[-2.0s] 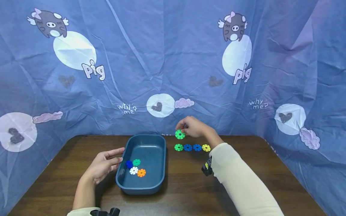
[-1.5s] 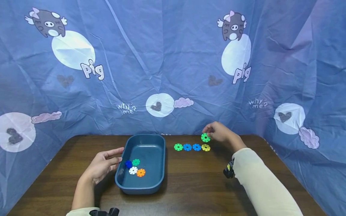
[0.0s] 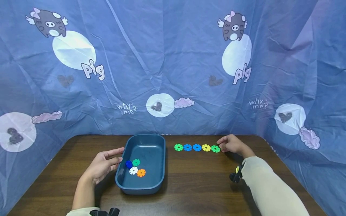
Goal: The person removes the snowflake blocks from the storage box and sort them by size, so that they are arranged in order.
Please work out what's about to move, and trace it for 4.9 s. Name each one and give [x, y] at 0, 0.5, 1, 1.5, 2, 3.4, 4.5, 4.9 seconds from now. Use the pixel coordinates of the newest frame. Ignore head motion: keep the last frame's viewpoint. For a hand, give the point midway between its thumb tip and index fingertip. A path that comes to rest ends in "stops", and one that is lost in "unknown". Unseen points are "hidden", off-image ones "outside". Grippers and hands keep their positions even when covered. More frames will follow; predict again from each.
orange snowflake block: [141, 173] [141, 173] [141, 173] [141, 173] [141, 173] [141, 171] [163, 144] [191, 135]
right hand: [215, 144] [208, 136] [184, 135] [164, 142] [145, 158] [139, 169] [162, 141] [189, 133]

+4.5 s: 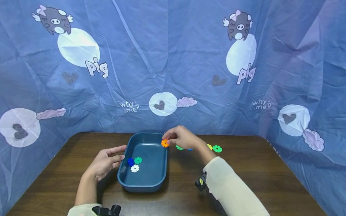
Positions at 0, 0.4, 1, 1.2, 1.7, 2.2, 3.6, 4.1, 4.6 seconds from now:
orange snowflake block: [165, 143] [194, 135] [220, 137] [223, 142] [228, 148] [226, 149] hidden [225, 150] [225, 150]
right hand: [164, 139] [191, 132] [217, 134] [221, 139] [225, 145] [225, 146] [176, 137] [148, 148] [135, 161]

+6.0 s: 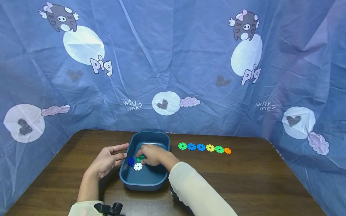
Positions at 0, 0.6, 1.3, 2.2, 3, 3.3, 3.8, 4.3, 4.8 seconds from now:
dark green snowflake block: [140, 158] [143, 160] [154, 150] [209, 139] [237, 150] stops
right hand: [139, 158] [142, 158] [154, 145] [206, 135] [233, 146] [233, 148] [234, 148] [223, 139] [196, 134]

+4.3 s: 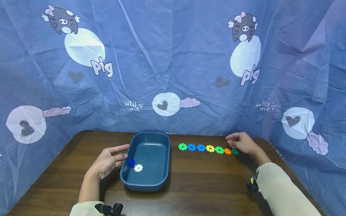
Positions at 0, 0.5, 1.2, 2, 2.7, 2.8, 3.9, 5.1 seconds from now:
white snowflake block: [138, 168] [138, 168] [138, 168] [138, 168] [138, 169] [138, 168] [160, 147] [235, 144]
right hand: [223, 140] [195, 135] [160, 146] [141, 164] [139, 166] [138, 166] [159, 142] [230, 140]

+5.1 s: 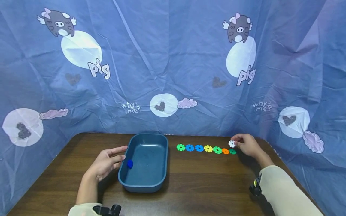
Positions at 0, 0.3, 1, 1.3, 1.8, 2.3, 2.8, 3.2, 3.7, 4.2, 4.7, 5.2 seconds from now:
white snowflake block: [232, 143] [239, 147] [240, 150] stops
right hand: [228, 140] [235, 144] [238, 147] [238, 147] [226, 139] [198, 136] [173, 140] [160, 143] [145, 153] [135, 160] [131, 161] [131, 163]

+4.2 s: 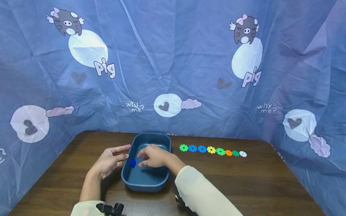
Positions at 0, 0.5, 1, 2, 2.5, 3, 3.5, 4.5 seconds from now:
dark blue snowflake block: [133, 163] [133, 163] [133, 164] [139, 168] [141, 168] [155, 153] [191, 145] [245, 149]
right hand: [138, 159] [134, 160] [134, 162] [137, 165] [140, 162] [154, 148] [188, 141] [241, 146]

